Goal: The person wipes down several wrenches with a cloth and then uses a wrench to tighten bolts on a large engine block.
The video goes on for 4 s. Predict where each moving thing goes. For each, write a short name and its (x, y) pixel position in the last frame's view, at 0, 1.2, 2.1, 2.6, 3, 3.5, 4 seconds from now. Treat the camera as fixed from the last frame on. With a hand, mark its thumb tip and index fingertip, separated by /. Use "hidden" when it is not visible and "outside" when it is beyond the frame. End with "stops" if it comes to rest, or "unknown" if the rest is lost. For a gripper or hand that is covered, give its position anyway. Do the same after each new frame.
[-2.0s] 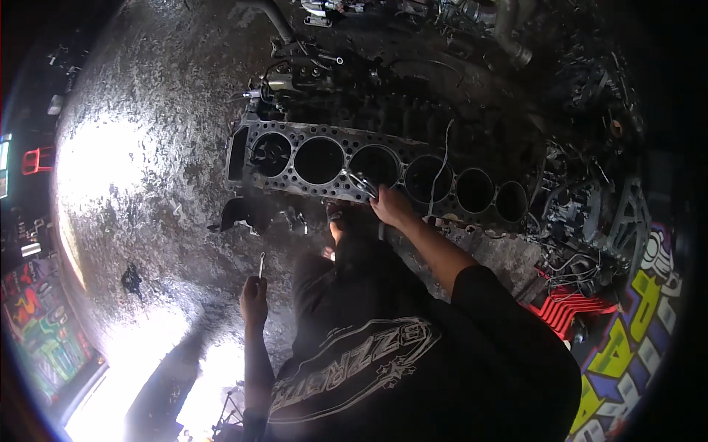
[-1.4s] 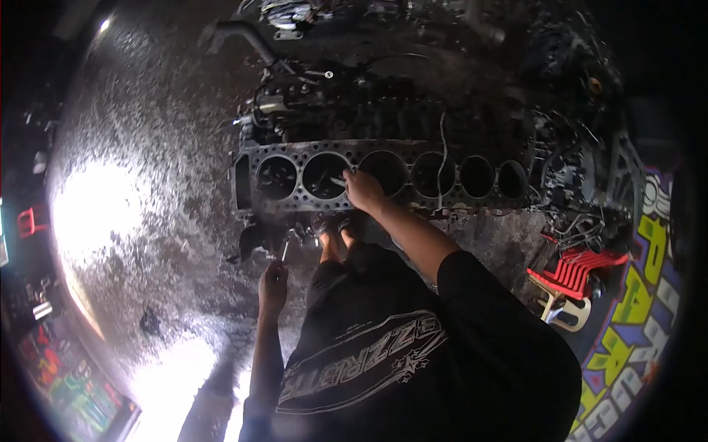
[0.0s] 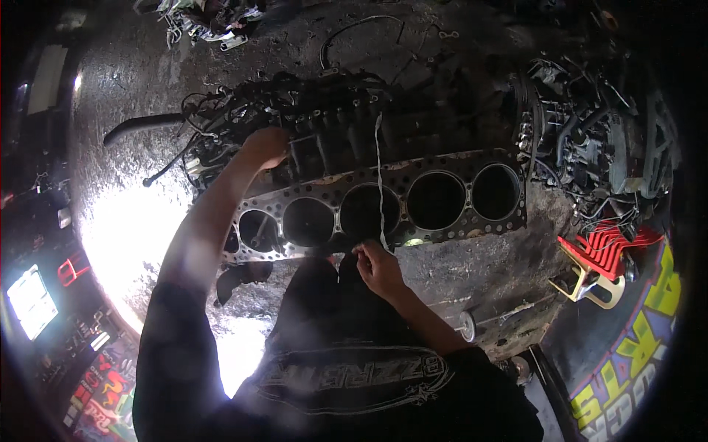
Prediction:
large silver combination wrench: hidden (290, 254) (281, 260) (320, 220) (278, 147) (259, 157) (261, 166)
left hand: (283, 145)/(283, 142) (294, 149)/(295, 143) (296, 146)/(304, 143) (293, 147)/(301, 140) stops
right hand: (361, 254)/(360, 250) (282, 259)/(275, 249) (306, 258)/(311, 251) (374, 174)/(359, 178) (313, 91)/(310, 118) (282, 127)/(286, 142) (291, 156)/(294, 171)

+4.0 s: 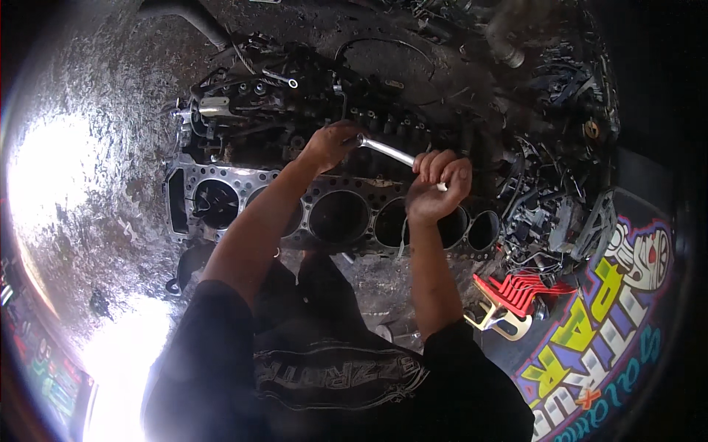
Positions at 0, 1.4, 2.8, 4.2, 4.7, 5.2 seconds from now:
large silver combination wrench: (403, 158) (414, 155) (392, 147) (371, 150) (366, 159) (362, 168)
left hand: (359, 145)/(367, 136) (365, 144)/(370, 139) (392, 183)/(404, 148) (402, 178)/(404, 168) (389, 165)/(384, 162) (377, 188)/(376, 178)
right hand: (466, 173)/(444, 181) (477, 139)/(479, 131) (423, 161)/(403, 178) (424, 273)/(438, 223) (388, 275)/(377, 219) (388, 272)/(381, 227)

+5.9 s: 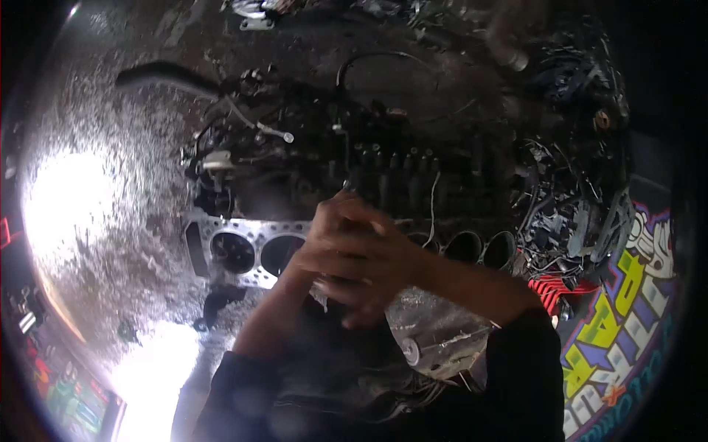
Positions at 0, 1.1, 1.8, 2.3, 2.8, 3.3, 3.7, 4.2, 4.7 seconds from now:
large silver combination wrench: (343, 215) hidden (300, 222) (298, 203) (312, 204) (293, 218) (302, 215) (318, 207) (336, 205)
left hand: (364, 230)/(361, 222) (309, 198)/(309, 194) (308, 215)/(311, 208) (292, 210)/(292, 203) (324, 203)/(322, 198) (248, 215)/(244, 195) (184, 214)/(239, 186) (224, 213)/(294, 173) (209, 227)/(234, 169)
right hand: (355, 331)/(337, 294) (277, 233)/(264, 176) (331, 170)/(317, 168) (343, 173)/(324, 175) (350, 195)/(353, 186) (301, 214)/(309, 202) (312, 208)/(323, 207) (325, 212)/(335, 208) (341, 209)/(354, 203)

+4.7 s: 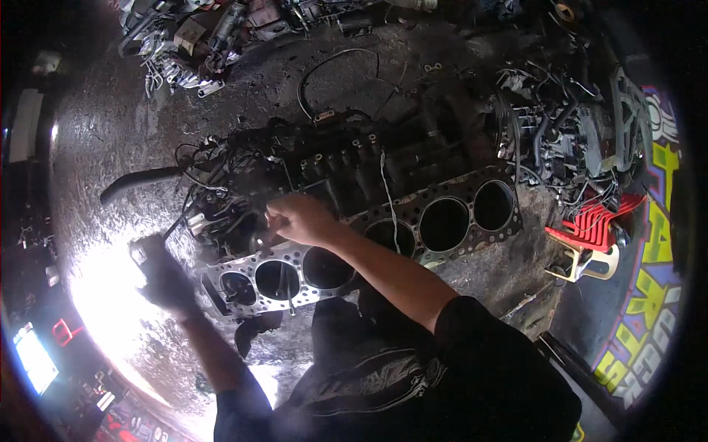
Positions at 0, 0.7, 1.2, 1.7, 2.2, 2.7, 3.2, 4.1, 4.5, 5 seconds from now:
large silver combination wrench: (267, 227) (304, 222) (326, 206) (358, 197) (364, 183) (384, 168) (390, 166) (450, 153) (427, 163) (436, 161)
small silver wrench: hidden hidden hidden (311, 199) (316, 184) (321, 179) (333, 177) (284, 185) (278, 203) (285, 189)
left hand: (146, 267)/(157, 232) (168, 239)/(187, 198) (164, 247)/(180, 211) (359, 200)/(353, 176) (426, 175)/(411, 179) (452, 147)/(436, 152) (324, 187)/(320, 171) (282, 182)/(280, 175) (272, 218)/(267, 205) (269, 204)/(278, 191)
right hand: (274, 228)/(281, 220) (299, 210)/(305, 203) (312, 208)/(318, 200) (336, 193)/(333, 189) (349, 177)/(344, 165) (380, 168)/(367, 164) (362, 164)/(356, 164) (454, 156)/(456, 150) (435, 168)/(435, 159) (444, 164)/(444, 152)

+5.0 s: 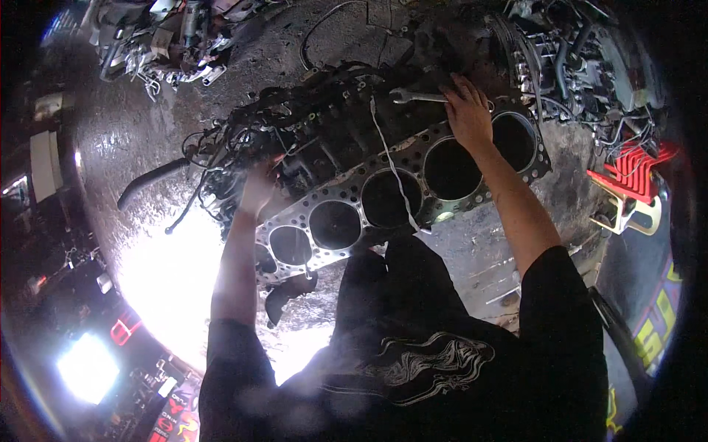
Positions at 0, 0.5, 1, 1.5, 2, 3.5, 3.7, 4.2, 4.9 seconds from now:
large silver combination wrench: (440, 99) (447, 102) (437, 103) (441, 102) (439, 99) (435, 98) (437, 99) (439, 102) (458, 81)
small silver wrench: (288, 154) (296, 151) (320, 132) (304, 147) (305, 144) (307, 142) (311, 142) (310, 141) (294, 158)
left hand: (274, 171)/(281, 156) (282, 166)/(291, 154) (316, 140)/(318, 132) (286, 159)/(287, 147) (285, 166)/(292, 150) (292, 161)/(300, 144) (298, 160)/(302, 145) (303, 145)/(303, 140) (269, 146)/(300, 147)

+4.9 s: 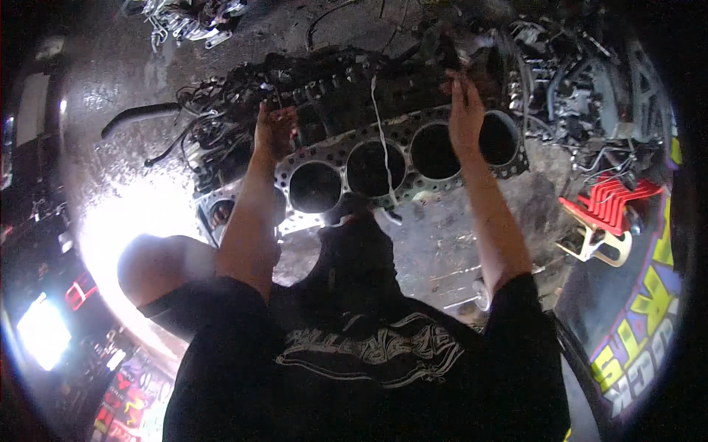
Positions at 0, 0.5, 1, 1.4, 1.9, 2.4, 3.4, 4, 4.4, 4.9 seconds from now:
large silver combination wrench: (456, 69) (344, 106) (302, 125) (256, 156) (244, 153) (251, 145) (239, 150) (335, 108) (412, 86) (413, 87)
small silver wrench: (283, 117) (299, 116) (303, 110) (306, 110) (306, 112) (297, 110) (277, 122) (312, 103) (336, 91) (351, 91)
left hand: (262, 101)/(292, 108) (306, 107)/(310, 102) (310, 109)/(312, 102) (306, 104)/(313, 101) (306, 107)/(312, 102) (295, 112)/(301, 106) (176, 150)/(191, 127) (200, 98)/(237, 99) (450, 51)/(448, 49) (337, 100)/(342, 88)
right hand: (453, 85)/(449, 77) (319, 99)/(315, 98) (284, 118)/(285, 115) (262, 152)/(253, 141) (248, 156)/(242, 146) (254, 149)/(248, 136) (237, 169)/(245, 161) (259, 144)/(262, 134) (376, 75)/(364, 75) (406, 66)/(391, 83)

